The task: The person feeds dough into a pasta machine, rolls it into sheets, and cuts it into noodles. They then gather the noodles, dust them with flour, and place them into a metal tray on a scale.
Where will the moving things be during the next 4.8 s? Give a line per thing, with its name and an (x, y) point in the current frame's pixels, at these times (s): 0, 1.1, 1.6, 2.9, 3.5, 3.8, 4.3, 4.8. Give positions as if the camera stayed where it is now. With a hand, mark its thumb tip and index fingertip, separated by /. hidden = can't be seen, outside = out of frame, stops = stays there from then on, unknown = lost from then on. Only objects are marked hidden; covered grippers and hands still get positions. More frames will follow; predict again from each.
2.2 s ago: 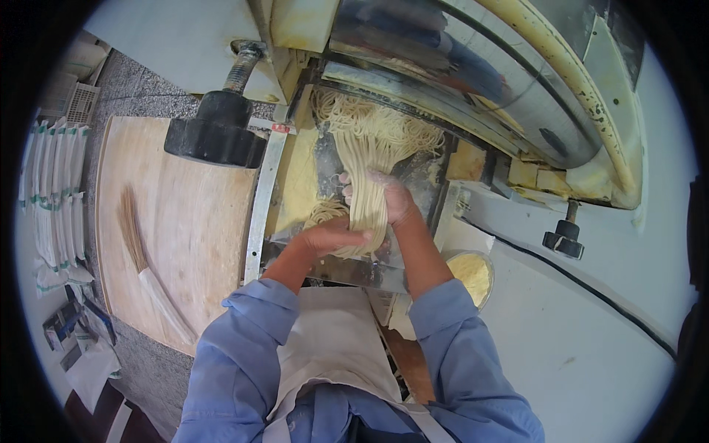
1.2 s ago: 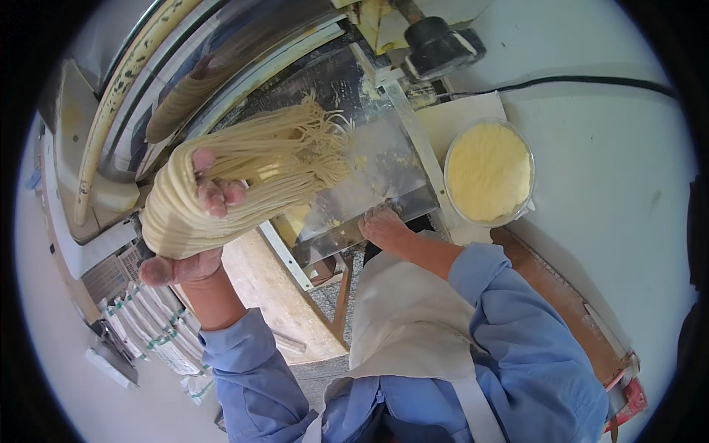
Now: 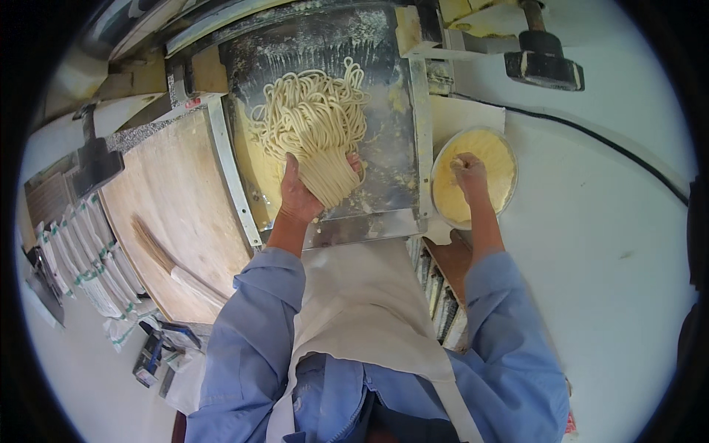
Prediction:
bundle of fresh noodles: (319, 144) (309, 126) (289, 147) hidden (297, 190) (320, 204) (243, 234) (89, 291)
left hand: (284, 151)/(338, 142) (259, 129)/(295, 111) (194, 162)/(276, 104) (389, 301)/(374, 198) (299, 230)/(304, 190) (278, 191)/(336, 182) (82, 183)/(247, 85) unknown
right hand: (448, 162)/(453, 155) (375, 173)/(384, 136) (280, 195)/(285, 137) unknown

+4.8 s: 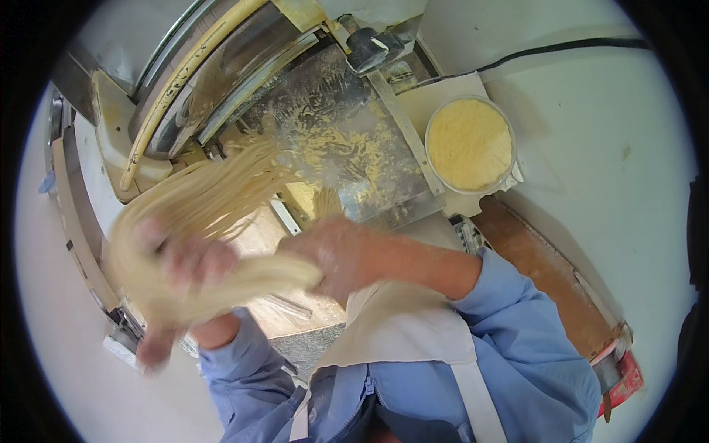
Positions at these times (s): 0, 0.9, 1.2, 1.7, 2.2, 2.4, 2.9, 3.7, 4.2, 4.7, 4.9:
bundle of fresh noodles: (188, 238) (353, 181) (349, 183) (349, 187) (342, 193) (339, 198) (319, 179) (353, 213) (345, 185) (334, 186) (315, 196)
left hand: (152, 378)/(147, 225) (401, 253)/(404, 228) (404, 246)/(406, 228) (402, 242)/(402, 225) (390, 243)/(393, 218) (397, 257)/(399, 237) (386, 267)/(395, 231) (305, 173)/(328, 154) (287, 150)/(309, 139) (373, 229)/(364, 187) (362, 267)/(364, 216)
right hand: (311, 288)/(287, 262) (447, 143)/(454, 130) (398, 130)/(398, 124) (316, 163)/(314, 150) (353, 163)/(354, 180) (327, 168)/(320, 186) (305, 166)/(287, 179) (360, 261)/(351, 237) (350, 219)/(343, 211) (327, 173)/(315, 173) (293, 179)/(279, 176)

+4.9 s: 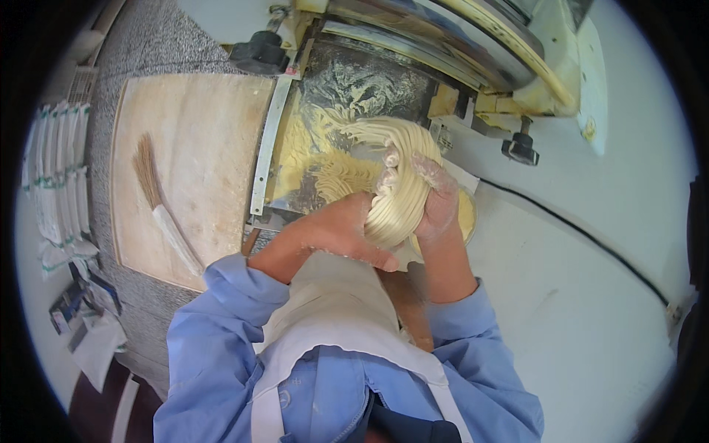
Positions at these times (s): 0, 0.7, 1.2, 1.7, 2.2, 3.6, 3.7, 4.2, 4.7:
bundle of fresh noodles: (399, 183) (357, 160) (353, 148) (405, 145) (367, 154) (353, 157) (353, 157) (356, 151) (361, 159)
left hand: (387, 268)/(395, 225) (311, 219)/(358, 168) (310, 217)/(368, 105) (369, 127)/(415, 34) (322, 122)/(359, 120) (328, 149)/(357, 151) (331, 148)/(358, 150) (340, 161)/(358, 154) (341, 160)/(364, 150)
right hand: (418, 160)/(393, 141) (306, 247)/(317, 198) (305, 244)/(304, 209) (368, 257)/(371, 220) (341, 215)/(340, 199) (422, 191)/(420, 180) (388, 181)/(386, 173) (432, 215)/(439, 204) (348, 192)/(385, 157)

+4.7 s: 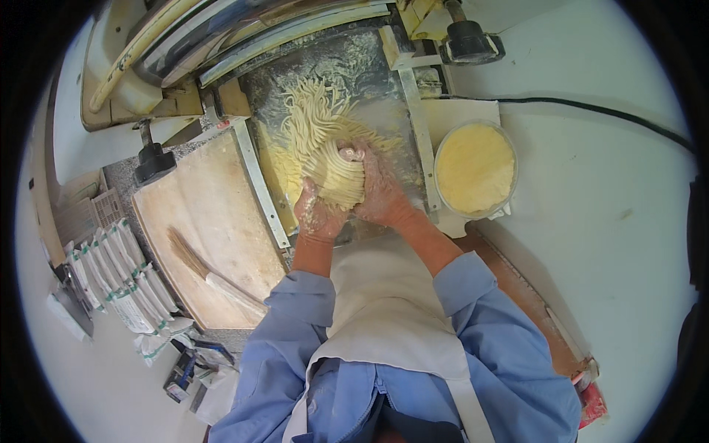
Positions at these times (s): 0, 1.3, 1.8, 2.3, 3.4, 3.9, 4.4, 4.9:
bundle of fresh noodles: (332, 161) (327, 159) (326, 164) (296, 195) (314, 156) (308, 157) (317, 159) (328, 165)
left hand: (303, 179)/(331, 150) (302, 158)/(319, 138) (310, 179)/(318, 155) (161, 289)/(183, 197) (316, 183)/(310, 161) (313, 150)/(325, 146) (329, 164)/(330, 165) (332, 176)/(332, 178)
right hand: (344, 196)/(358, 143) (341, 190)/(342, 138) (342, 213)/(348, 182) (200, 297)/(248, 262) (321, 205)/(324, 176) (323, 188)/(338, 173) (350, 195)/(358, 179) (357, 202)/(368, 185)

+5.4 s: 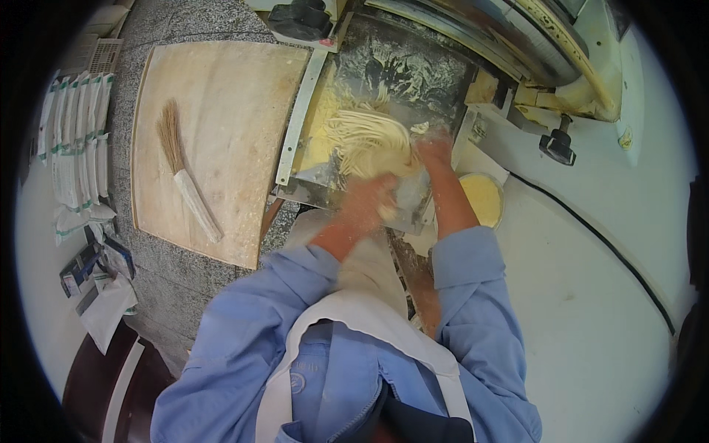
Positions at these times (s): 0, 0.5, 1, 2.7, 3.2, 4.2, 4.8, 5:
bundle of fresh noodles: (388, 146) (389, 151) (402, 160) (393, 130) (625, 121) hidden hidden hidden
smaller bunch of fresh noodles: (357, 144) (267, 123) (245, 140) stops
left hand: (389, 184)/(392, 184) (226, 162)/(234, 153) (266, 153)/(248, 116) (389, 142)/(382, 109) unknown
right hand: (411, 142)/(419, 135) (430, 152)/(434, 149) (445, 164)/(447, 161) (455, 188)/(456, 179) (538, 195)/(602, 86) unknown

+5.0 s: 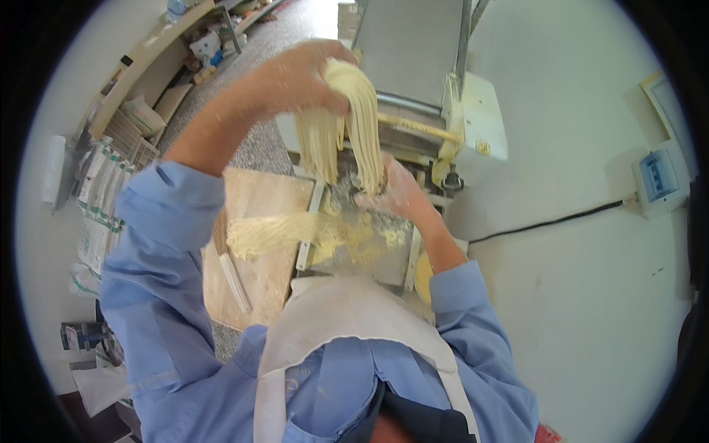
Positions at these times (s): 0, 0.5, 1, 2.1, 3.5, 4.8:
bundle of fresh noodles: (347, 111) (352, 164) (345, 201) (204, 360) (206, 358) (199, 298)
smaller bunch of fresh noodles: (277, 233) (277, 233) (277, 233) (277, 233) (263, 233) (252, 223)
left hand: (341, 112)/(353, 68) (346, 166)/(354, 120) (351, 216)/(346, 166) (212, 373)/(189, 350) (201, 374)/(175, 369) (195, 303)/(181, 297)
right hand: (359, 198)/(376, 152) (337, 205)/(362, 133) (332, 233)/(332, 172) (313, 281)/(313, 245) (296, 235)/(295, 229) (274, 215)/(272, 214)

